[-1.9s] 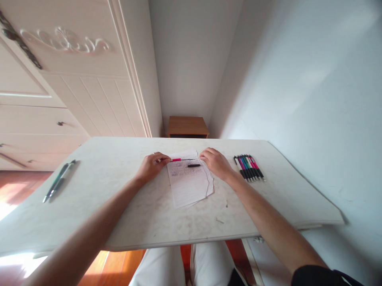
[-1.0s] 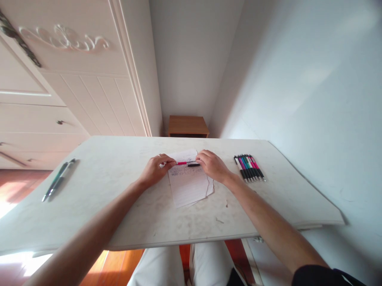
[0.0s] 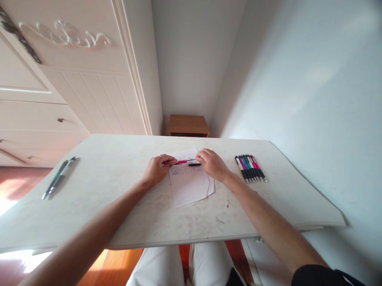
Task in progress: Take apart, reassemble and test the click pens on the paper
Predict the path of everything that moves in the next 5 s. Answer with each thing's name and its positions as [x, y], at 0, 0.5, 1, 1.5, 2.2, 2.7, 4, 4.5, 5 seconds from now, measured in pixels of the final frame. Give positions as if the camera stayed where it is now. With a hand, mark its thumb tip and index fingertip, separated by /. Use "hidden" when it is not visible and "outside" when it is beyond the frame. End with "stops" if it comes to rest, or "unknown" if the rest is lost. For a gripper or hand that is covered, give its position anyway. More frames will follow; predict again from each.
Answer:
pink click pen: [181, 162] [180, 160] [180, 160] [176, 157] [174, 156] [175, 157] [176, 157] [180, 159] [182, 160]
black pen grip section: [195, 164] [195, 164] [195, 164] [194, 165] [203, 153] [201, 155] [203, 154] [195, 158] [193, 159]
left hand: [175, 161]/[177, 163] [175, 159]/[176, 162] [174, 159]/[176, 161] [170, 156]/[171, 158] [167, 155]/[170, 157] [168, 156]/[170, 158] [169, 155]/[171, 158] [173, 158]/[175, 160] [174, 159]/[177, 160]
right hand: [197, 157]/[197, 162] [198, 157]/[197, 160] [204, 153]/[198, 153] [198, 164]/[197, 162] [207, 154]/[206, 154] [206, 155]/[205, 156] [208, 155]/[207, 155] [200, 159]/[200, 158] [199, 160]/[197, 159]

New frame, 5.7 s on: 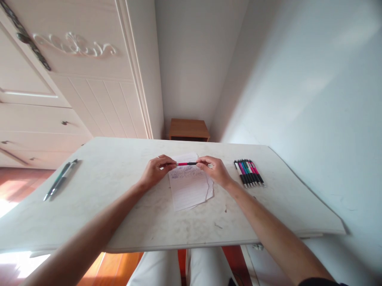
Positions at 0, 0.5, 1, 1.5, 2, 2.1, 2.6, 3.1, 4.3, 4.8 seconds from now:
left hand: [176, 165]/[177, 165] [176, 166]/[176, 165] [177, 164]/[174, 154] [177, 165]/[176, 160] [174, 159]/[171, 168] [175, 161]/[171, 171] [175, 162]/[175, 156] [176, 165]/[175, 163] [178, 166]/[175, 160] [178, 166]/[179, 164]
right hand: [197, 164]/[196, 163] [196, 162]/[196, 166] [198, 161]/[196, 163] [199, 161]/[197, 163] [199, 161]/[197, 162] [199, 160]/[197, 162] [200, 160]/[198, 162] stops

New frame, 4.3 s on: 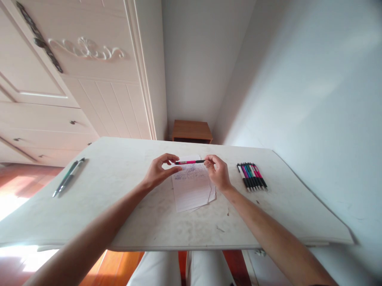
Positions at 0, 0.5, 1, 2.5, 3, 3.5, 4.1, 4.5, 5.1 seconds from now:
left hand: [182, 167]/[178, 161] [181, 167]/[183, 165] [179, 162]/[181, 165] [179, 163]/[181, 164] [182, 167]/[182, 166] [181, 165]/[182, 168] [183, 168]/[181, 160] [183, 168]/[181, 166] [182, 164]/[180, 172]

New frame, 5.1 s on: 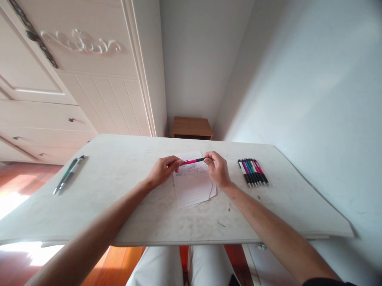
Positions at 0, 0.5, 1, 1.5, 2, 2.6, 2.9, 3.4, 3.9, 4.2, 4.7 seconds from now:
pink click pen: [191, 161] [191, 160] [192, 159] [188, 158] [189, 159] [183, 153] [184, 154] [186, 157] [187, 159] stops
black pen grip section: [201, 160] [201, 159] [201, 158] [197, 159] [198, 160] [193, 153] [193, 155] [195, 158] [197, 160] stops
small silver pen tip: hidden hidden hidden hidden hidden [212, 163] [211, 164] [204, 158] [203, 161] [204, 161] hidden
left hand: [182, 160]/[180, 168] [184, 163]/[182, 161] [182, 165]/[184, 165] [179, 156]/[179, 156] [178, 158]/[180, 156] [172, 152]/[174, 153] [172, 152]/[174, 155] [174, 154]/[173, 162] [175, 156]/[175, 163] [180, 160]/[180, 158] [179, 163]/[181, 160]
right hand: [206, 157]/[205, 160] [206, 158]/[205, 160] [206, 157]/[205, 160] [201, 159]/[201, 161] [203, 159]/[202, 164] [212, 154]/[212, 152] [212, 163]/[210, 165] [207, 159]/[205, 158] stops

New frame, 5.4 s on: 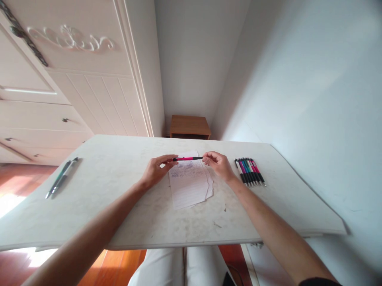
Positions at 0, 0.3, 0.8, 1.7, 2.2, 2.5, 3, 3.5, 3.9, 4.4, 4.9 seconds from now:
right hand: [204, 158]/[203, 159] [203, 158]/[203, 159] [203, 158]/[202, 160] [205, 156]/[205, 158] [206, 155]/[206, 158] [205, 156]/[206, 158] [206, 156]/[206, 159] [205, 156]/[204, 163] [202, 158]/[201, 162] [202, 158]/[202, 164] [198, 161]/[197, 167]

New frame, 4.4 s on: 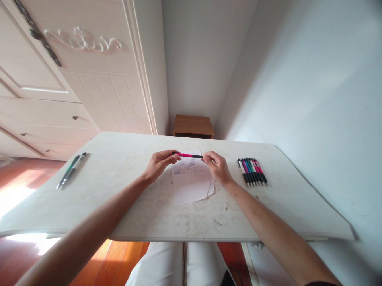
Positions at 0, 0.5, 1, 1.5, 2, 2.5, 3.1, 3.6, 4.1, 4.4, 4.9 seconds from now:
pink click pen: [187, 155] [186, 157] [183, 158] [185, 163] [191, 166] [193, 169] [202, 159] [202, 160] [201, 160] [204, 162] [210, 167]
black pen grip section: [197, 156] [194, 159] [192, 163] [192, 170] [199, 174] [200, 182] [204, 173] [204, 174] [205, 173] [206, 177] [207, 182]
small silver pen tip: hidden hidden [198, 166] [198, 176] [205, 182] [204, 192] [205, 181] [205, 182] [207, 182] [207, 184] [205, 189]
left hand: [178, 156]/[181, 158] [178, 154]/[179, 156] [176, 152]/[177, 157] [178, 154]/[179, 160] [185, 158]/[184, 165] [186, 159]/[186, 171] [184, 160]/[184, 168] [186, 162]/[184, 170] stops
right hand: [204, 156]/[204, 162] [200, 159]/[199, 165] [205, 155]/[197, 160] [209, 154]/[193, 158] [200, 166]/[189, 156] [196, 177]/[189, 151] [203, 166]/[201, 144] [201, 167]/[200, 145] [202, 168]/[199, 148] [204, 160]/[201, 160] [211, 151]/[215, 168]

